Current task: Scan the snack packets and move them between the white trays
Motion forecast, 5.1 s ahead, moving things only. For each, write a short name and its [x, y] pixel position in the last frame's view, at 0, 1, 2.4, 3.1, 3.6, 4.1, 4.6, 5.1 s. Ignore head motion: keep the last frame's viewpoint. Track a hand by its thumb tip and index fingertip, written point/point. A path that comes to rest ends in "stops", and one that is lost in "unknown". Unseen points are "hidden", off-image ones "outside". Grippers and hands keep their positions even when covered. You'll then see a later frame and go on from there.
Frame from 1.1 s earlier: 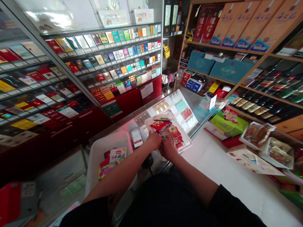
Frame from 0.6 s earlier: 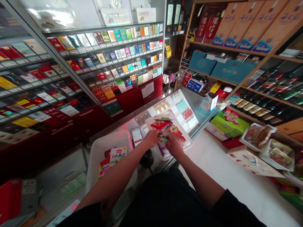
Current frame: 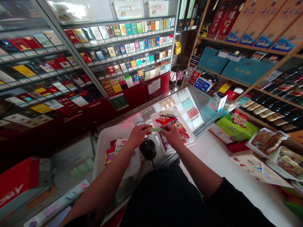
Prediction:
small green snack packet: [155, 130] [149, 132] [149, 133] [137, 135] [122, 141] [125, 134] stops
left hand: [152, 128]/[153, 127] [142, 132]/[139, 132] [138, 132]/[142, 135] [128, 140]/[130, 136] [115, 148]/[113, 142] [132, 147]/[128, 138] [162, 137]/[163, 125] [175, 132]/[177, 122]
right hand: [160, 130]/[160, 128] [151, 133]/[152, 129] [152, 131]/[150, 132] [137, 136]/[137, 132] [121, 145]/[122, 135] [138, 142]/[138, 132] [168, 137]/[171, 127] [175, 138]/[180, 130]

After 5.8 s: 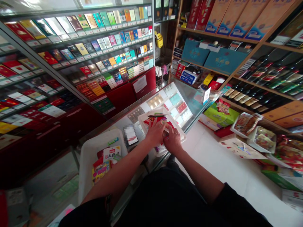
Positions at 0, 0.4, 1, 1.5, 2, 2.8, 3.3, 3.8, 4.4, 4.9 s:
small white snack packet: hidden [161, 127] [159, 130] [156, 131] [148, 124] [134, 130] [132, 133] [133, 134] [124, 135] [101, 147]
left hand: [164, 133]/[166, 124] [158, 136]/[163, 125] [153, 141]/[160, 134] [149, 141]/[151, 126] [144, 138]/[145, 129] [130, 147]/[125, 137] [129, 149]/[124, 140] [130, 149]/[126, 140] [117, 152]/[115, 143] [86, 169]/[89, 158]
right hand: [165, 137]/[168, 125] [161, 137]/[164, 126] [156, 136]/[157, 132] [159, 130]/[159, 125] [153, 131]/[150, 128] [133, 141]/[135, 131] [132, 141]/[133, 134] [132, 141]/[132, 135] [119, 145]/[121, 138] unknown

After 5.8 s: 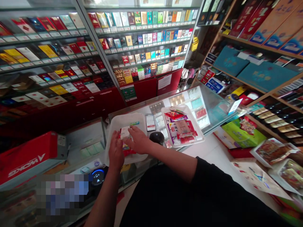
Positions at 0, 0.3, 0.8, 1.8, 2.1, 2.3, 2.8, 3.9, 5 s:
narrow red snack packet: [187, 139] [187, 139] [188, 139] [190, 137] [191, 134] [190, 134] [170, 125] [152, 125] [147, 128]
left hand: [120, 139]/[120, 131] [134, 138]/[133, 129] [175, 138]/[170, 131] [192, 146]/[187, 137] [194, 147]/[187, 132] [193, 147]/[184, 129] [175, 142]/[166, 124] [158, 140]/[147, 124] [151, 144]/[141, 128]
right hand: [124, 139]/[126, 130] [138, 137]/[140, 128] [176, 134]/[175, 127] [193, 139]/[193, 133] [196, 139]/[197, 127] [195, 138]/[197, 123] [179, 138]/[178, 118] [156, 134]/[158, 120] [146, 139]/[150, 123]

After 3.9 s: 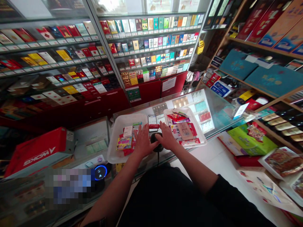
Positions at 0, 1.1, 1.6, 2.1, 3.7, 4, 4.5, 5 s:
narrow red snack packet: [154, 126] [148, 128] [130, 138] [128, 141] [139, 138] stops
beige rectangular snack packet: [185, 131] [185, 131] [185, 131] [185, 131] [182, 128] [183, 129] [196, 135] [192, 126]
left hand: [158, 140]/[148, 124] [152, 144]/[143, 127] [135, 151]/[124, 137] [133, 153]/[124, 140] [186, 131]/[183, 130] [184, 130]/[180, 130] [197, 138]/[191, 136] unknown
right hand: [157, 135]/[159, 121] [147, 139]/[152, 123] [128, 151]/[132, 133] [127, 153]/[130, 137] [188, 130]/[188, 129] [191, 130]/[190, 128] [206, 142]/[205, 141] [203, 137]/[202, 130]

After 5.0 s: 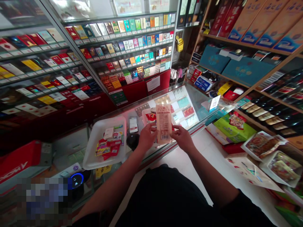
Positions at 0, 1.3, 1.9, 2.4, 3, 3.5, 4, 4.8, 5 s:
beige rectangular snack packet: [164, 124] [131, 119] [131, 120] [130, 120] [114, 119] [103, 134] [104, 144] stops
right hand: [170, 134]/[171, 127] [140, 125]/[138, 118] [140, 128]/[138, 120] [140, 127]/[138, 120] [124, 128]/[121, 120] [112, 141]/[110, 138] [107, 151]/[108, 146] [129, 143]/[128, 138] [138, 140]/[136, 136]

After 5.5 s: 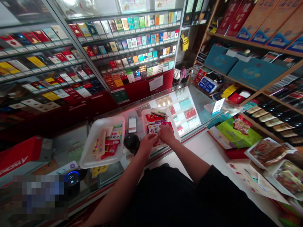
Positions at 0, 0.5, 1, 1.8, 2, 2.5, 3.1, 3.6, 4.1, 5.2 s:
red and white snack pouch: [157, 129] [157, 129] [156, 130] [154, 125] [149, 123] [137, 122] [125, 123] [122, 125] [110, 123] [105, 137]
left hand: [157, 136]/[157, 135] [159, 135]/[160, 134] [160, 131]/[159, 131] [151, 128]/[149, 126] [144, 124]/[141, 120] [129, 122]/[128, 117] [116, 124]/[114, 118] [114, 125]/[113, 119] [101, 124]/[100, 119] [102, 131]/[100, 130]
right hand: [160, 131]/[159, 129] [161, 129]/[161, 125] [161, 130]/[162, 127] [162, 122]/[159, 118] [158, 122]/[156, 117] [147, 121]/[143, 115] [135, 123]/[133, 118] [133, 124]/[131, 120] [120, 124]/[120, 120] [112, 132]/[113, 129]

